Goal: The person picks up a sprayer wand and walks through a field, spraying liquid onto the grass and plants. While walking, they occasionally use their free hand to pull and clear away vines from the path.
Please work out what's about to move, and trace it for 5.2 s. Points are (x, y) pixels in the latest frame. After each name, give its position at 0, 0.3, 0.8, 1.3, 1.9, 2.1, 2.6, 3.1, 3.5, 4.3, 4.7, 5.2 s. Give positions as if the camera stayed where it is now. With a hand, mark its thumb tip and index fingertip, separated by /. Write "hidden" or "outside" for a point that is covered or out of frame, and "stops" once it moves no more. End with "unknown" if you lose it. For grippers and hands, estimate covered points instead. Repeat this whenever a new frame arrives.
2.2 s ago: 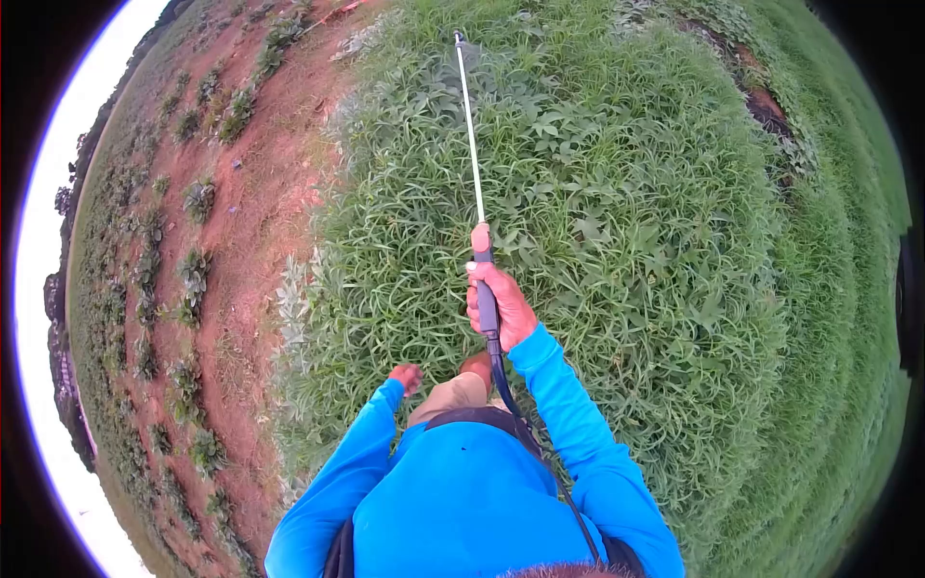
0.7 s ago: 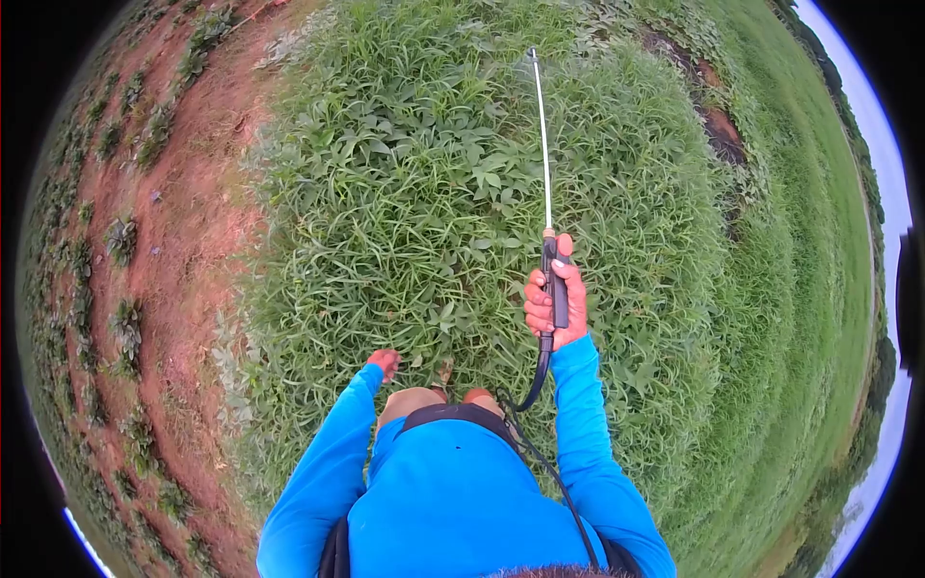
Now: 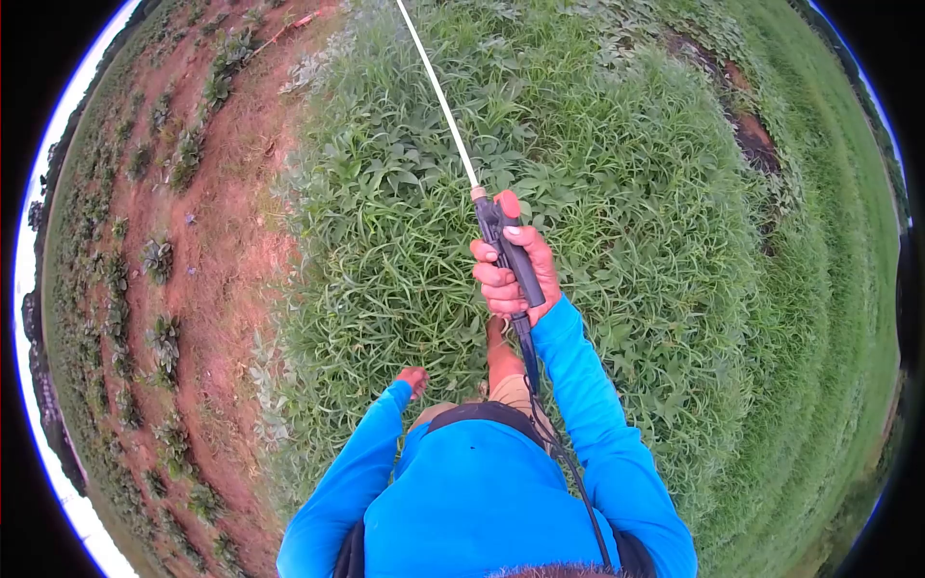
sprayer wand with metal lance and black handle: (470, 171) (494, 102) (604, 109) (662, 87) (528, 10) outside outside outside outside outside outside outside
left hand: (422, 373)/(427, 378) (425, 331)/(430, 337) (432, 235)/(437, 245) (431, 244)/(430, 251) (450, 165)/(451, 176) (440, 160)/(446, 168) (438, 142)/(442, 150) (444, 136)/(447, 144) (455, 126)/(458, 134) (462, 106)/(464, 114) (457, 95)/(460, 102) (458, 28)/(461, 36)
right hand: (514, 228)/(502, 258) (508, 148)/(506, 171) (589, 146)/(585, 159) (649, 113)/(640, 126) (554, 26)/(548, 34) outside/(512, 5) outside outside outside outside outside outside

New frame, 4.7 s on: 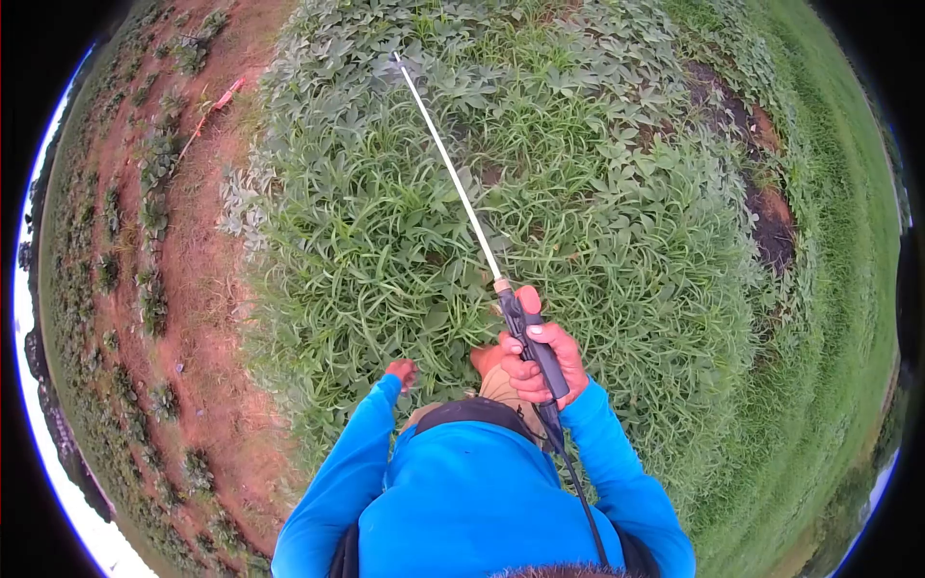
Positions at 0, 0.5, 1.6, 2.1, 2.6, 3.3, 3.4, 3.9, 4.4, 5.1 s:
sprayer wand with metal lance and black handle: (491, 263) (489, 133) (536, 24) outside outside outside outside outside outside outside
left hand: (411, 365)/(416, 369) (390, 268)/(398, 278) (419, 193)/(425, 204) (393, 157)/(399, 166) (407, 147)/(413, 155) (410, 98)/(415, 107) (410, 79)/(414, 88) (415, 20)/(420, 28) (403, 15)/(406, 25) (429, 1)/(429, 9)
right hand: (534, 328)/(524, 350) (510, 207)/(513, 231) (552, 54)/(546, 69) outside outside outside outside outside outside outside

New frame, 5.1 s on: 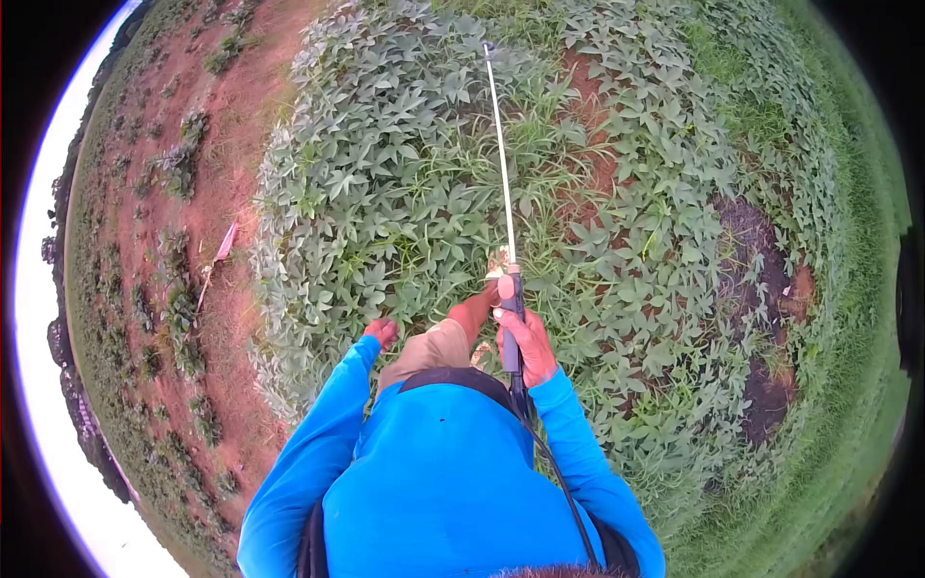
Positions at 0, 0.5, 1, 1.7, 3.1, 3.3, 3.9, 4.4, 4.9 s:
sprayer wand with metal lance and black handle: (512, 249) (545, 124) (424, 39) outside outside outside outside outside outside
left hand: (394, 325)/(397, 330) (436, 240)/(441, 248) (426, 209)/(430, 218) (419, 198)/(425, 207) (399, 93)/(402, 104) (413, 71)/(416, 83) (422, 18)/(427, 26) (415, 16)/(419, 23) (423, 3)/(428, 10)
right hand: (502, 314)/(504, 320) (546, 165)/(548, 181) (455, 58)/(452, 74) (501, 15)/(499, 28) outside outside outside outside outside

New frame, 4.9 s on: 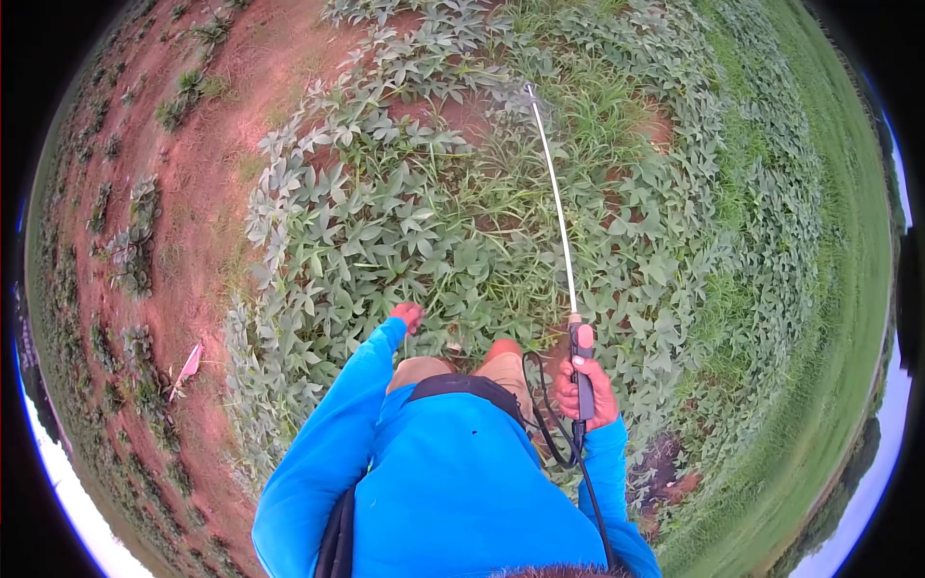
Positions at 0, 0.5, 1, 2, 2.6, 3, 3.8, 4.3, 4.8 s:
sprayer wand with metal lance and black handle: (572, 296) (653, 292) (601, 176) (688, 100) (626, 20) outside outside outside outside
left hand: (420, 306)/(423, 314) (417, 308)/(419, 317) (428, 269)/(430, 278) (447, 151)/(446, 161) (486, 101)/(485, 111) (500, 69)/(500, 80) (500, 49)/(502, 57) (502, 18)/(504, 25) outside
right hand: (578, 358)/(573, 374) (635, 342)/(623, 356) (613, 228)/(604, 243) (684, 124)/(682, 138) (653, 48)/(649, 57) outside/(639, 3) outside outside outside

